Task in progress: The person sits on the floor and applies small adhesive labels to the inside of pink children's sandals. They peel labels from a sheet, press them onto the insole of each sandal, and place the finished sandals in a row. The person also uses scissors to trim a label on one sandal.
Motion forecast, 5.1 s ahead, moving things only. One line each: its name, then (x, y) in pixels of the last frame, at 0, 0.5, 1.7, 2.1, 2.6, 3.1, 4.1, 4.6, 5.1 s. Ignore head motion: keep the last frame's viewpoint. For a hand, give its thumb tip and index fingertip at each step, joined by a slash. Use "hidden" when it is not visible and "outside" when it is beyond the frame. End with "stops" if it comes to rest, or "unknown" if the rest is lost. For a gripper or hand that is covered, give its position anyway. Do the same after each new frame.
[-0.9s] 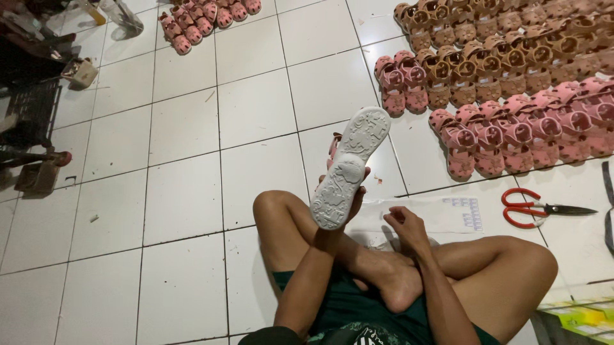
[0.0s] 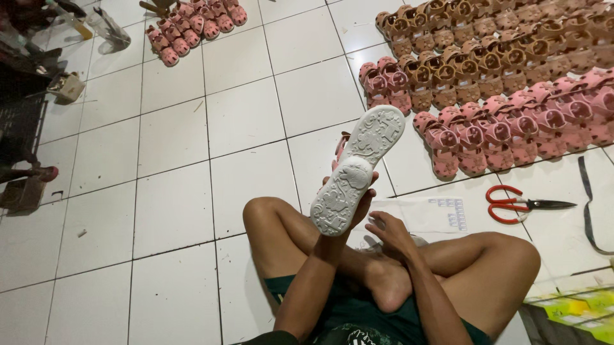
pink sandal with white sole: (341, 196) (341, 203) (344, 188) (332, 191) (328, 157) (300, 168) (306, 173) stops
pink sandal with white sole: (371, 139) (375, 142) (392, 208) (398, 176) (337, 185) (328, 189) (312, 198) stops
white label sheet: (411, 217) (411, 217) (411, 217) (411, 217) (411, 217) (411, 217) (429, 214) (441, 215) (441, 218)
left hand: (370, 187)/(360, 166) (369, 192)/(358, 170) (354, 166)/(376, 181) (335, 162)/(347, 171) (334, 168)/(321, 174) (324, 183)/(309, 165) (412, 207)/(405, 202) (425, 206)/(423, 206) (433, 200)/(426, 205)
right hand: (367, 225)/(371, 213) (368, 225)/(372, 213) (369, 226)/(370, 217) (368, 224)/(372, 213) (383, 222)/(395, 206) (371, 234)/(381, 214) (445, 209)/(451, 201) (450, 212)/(457, 206) (446, 213)/(461, 203)

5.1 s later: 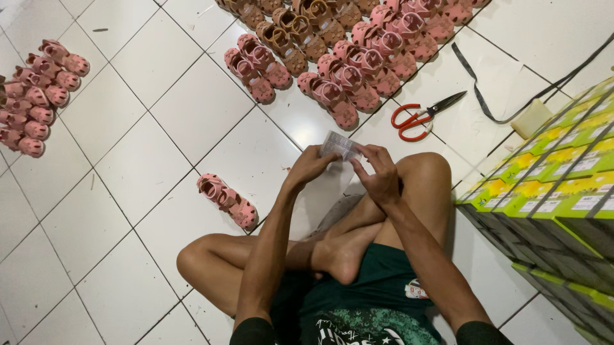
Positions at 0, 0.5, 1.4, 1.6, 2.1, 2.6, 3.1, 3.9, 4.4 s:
pink sandal with white sole: (217, 192) (217, 192) (217, 192) (217, 192) (217, 192) (217, 192) (214, 188) (200, 172) (224, 193)
white label sheet: (328, 182) (327, 182) (329, 182) (329, 183) (332, 182) (334, 169) (321, 177) stops
left hand: (338, 153)/(339, 159) (343, 156)/(341, 158) (342, 148)/(344, 157) (342, 150)/(345, 157) (342, 143)/(345, 155) (320, 169)/(309, 157) (251, 197)/(237, 203) (202, 181)/(200, 164) (224, 182)/(256, 175)
right hand: (353, 161)/(359, 145) (351, 161)/(358, 154) (352, 160)/(367, 140) (353, 161)/(368, 140) (355, 160)/(369, 144) (372, 145)/(390, 123) (368, 150)/(378, 132) (356, 155)/(362, 138) (351, 159)/(355, 144)

